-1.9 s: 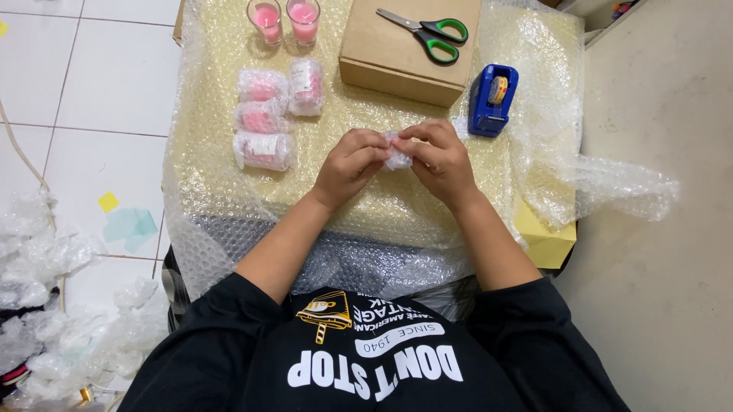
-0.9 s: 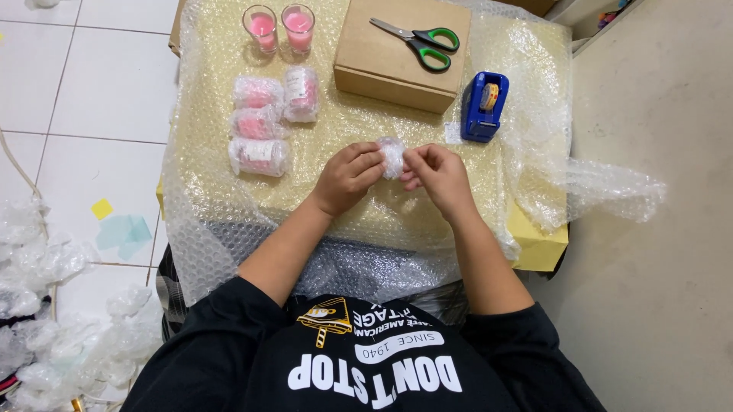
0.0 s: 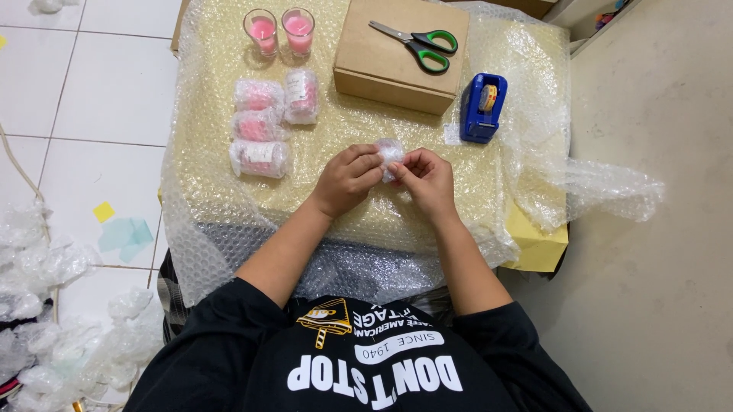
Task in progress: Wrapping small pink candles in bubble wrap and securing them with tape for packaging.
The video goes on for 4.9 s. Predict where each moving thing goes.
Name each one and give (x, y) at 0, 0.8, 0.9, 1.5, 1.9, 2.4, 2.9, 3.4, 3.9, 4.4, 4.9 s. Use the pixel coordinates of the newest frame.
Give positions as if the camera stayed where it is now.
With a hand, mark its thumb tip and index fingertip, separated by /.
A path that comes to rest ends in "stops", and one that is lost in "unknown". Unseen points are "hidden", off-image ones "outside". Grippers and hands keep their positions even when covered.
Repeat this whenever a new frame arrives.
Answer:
bubble-wrapped pink candle: (388, 160) (388, 160) (389, 162) (383, 137) (384, 137) (387, 138) stops
left hand: (381, 163)/(384, 170) (379, 170)/(378, 170) (382, 174)/(375, 171) (387, 156)/(391, 121) (388, 154)/(379, 126) (392, 157)/(384, 132) (390, 155)/(383, 122) stops
right hand: (390, 167)/(400, 165) (390, 164)/(398, 166) (390, 166)/(398, 166) (387, 143)/(396, 145) (394, 152)/(401, 142) (394, 150)/(396, 121) (394, 147)/(396, 120) (397, 148)/(399, 120) (400, 151)/(398, 121) (513, 123)/(503, 102) (497, 108)/(493, 121)

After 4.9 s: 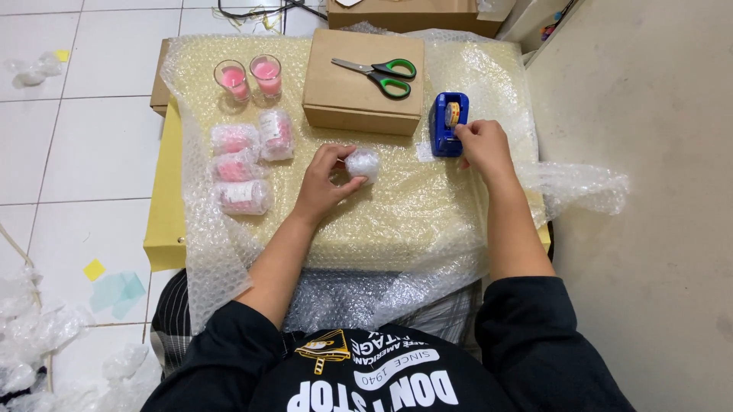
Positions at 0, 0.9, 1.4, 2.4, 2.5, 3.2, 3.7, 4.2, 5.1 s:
right hand: (460, 127)/(458, 138) (458, 146)/(455, 149) (450, 156)/(448, 158) (454, 158)/(452, 160) (453, 160)/(454, 164) (372, 191)/(371, 191) (371, 187)/(372, 190) (370, 181)/(371, 184) (368, 182)/(372, 183)

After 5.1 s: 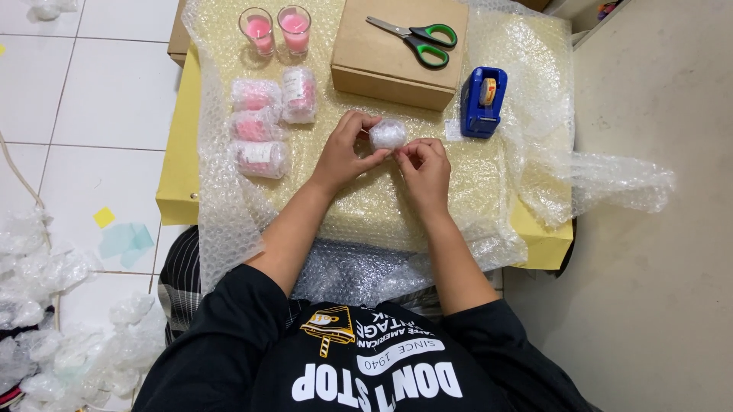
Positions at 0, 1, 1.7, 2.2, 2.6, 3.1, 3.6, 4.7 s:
right hand: (396, 154)/(401, 156) (398, 145)/(396, 113) (394, 146)/(392, 112) (398, 148)/(397, 109) (500, 101)/(501, 101) (494, 106)/(491, 112) (494, 109)/(491, 112) (489, 132)/(483, 136)

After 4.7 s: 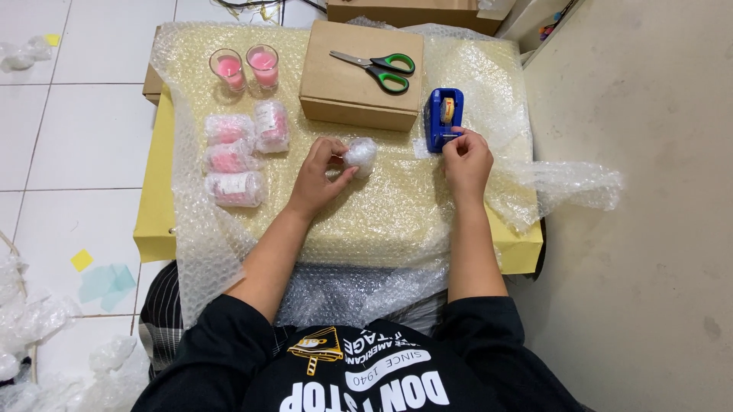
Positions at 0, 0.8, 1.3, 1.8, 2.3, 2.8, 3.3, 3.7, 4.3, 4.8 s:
right hand: (453, 147)/(448, 151) (431, 158)/(432, 159) (362, 177)/(361, 179) (362, 175)/(362, 178) (363, 176)/(363, 177) (361, 171)/(362, 174) (359, 170)/(360, 173) (358, 176)/(361, 176) (359, 174)/(364, 174) (368, 180)/(375, 177)

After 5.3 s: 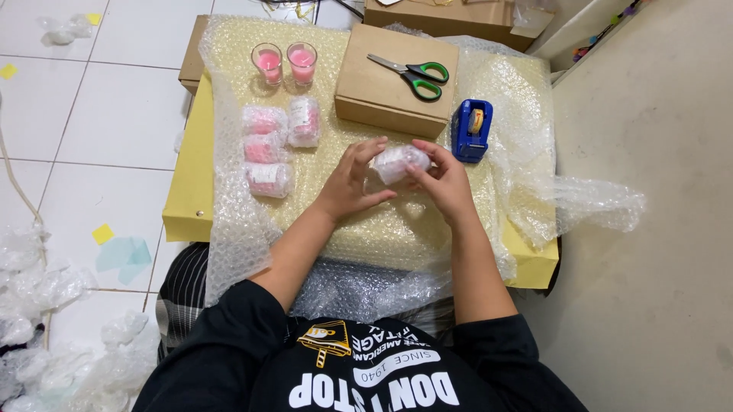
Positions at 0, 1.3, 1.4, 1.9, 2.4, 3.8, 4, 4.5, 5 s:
bubble-wrapped pink candle: (399, 164) (391, 170) (390, 172) (383, 176) (380, 155) (308, 156) stops
left hand: (399, 194)/(387, 149) (393, 195)/(388, 154) (392, 195)/(387, 155) (394, 195)/(382, 146) (371, 164)/(359, 123) (276, 154)/(268, 115) (280, 158)/(275, 116) (310, 171)/(308, 152) (310, 169)/(306, 149)
right hand: (407, 168)/(415, 140) (407, 177)/(410, 137) (401, 194)/(398, 149) (392, 199)/(396, 159) (375, 182)/(392, 152) (308, 182)/(321, 132) (306, 182)/(319, 129) (312, 183)/(317, 132) (319, 183)/(323, 132)

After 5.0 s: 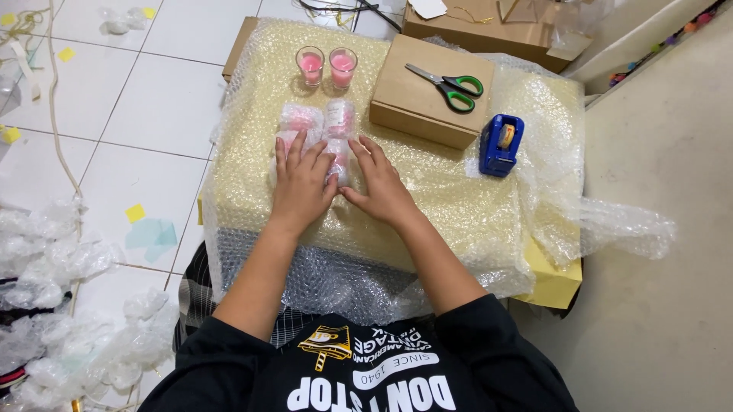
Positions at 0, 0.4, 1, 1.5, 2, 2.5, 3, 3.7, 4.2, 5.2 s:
smaller clear bubble wrap sheet: (555, 181) (555, 181) (555, 181) (560, 155) (569, 184) (556, 186) (600, 155) (672, 112) (712, 120) (464, 160)
left hand: (335, 176)/(333, 156) (396, 194)/(399, 179) (483, 199)/(507, 172) (497, 186)/(517, 163) (477, 180)/(495, 157) (481, 166)/(510, 156) (471, 177)/(499, 168) (475, 180)/(505, 169) (479, 150)/(509, 136) (381, 193)/(408, 133)
right hand: (344, 191)/(351, 141) (415, 192)/(416, 163) (551, 161)/(563, 143) (560, 154)/(564, 147) (539, 202)/(557, 129) (566, 182)/(560, 173) (658, 109)/(652, 106) outside outside (539, 141)/(507, 152)

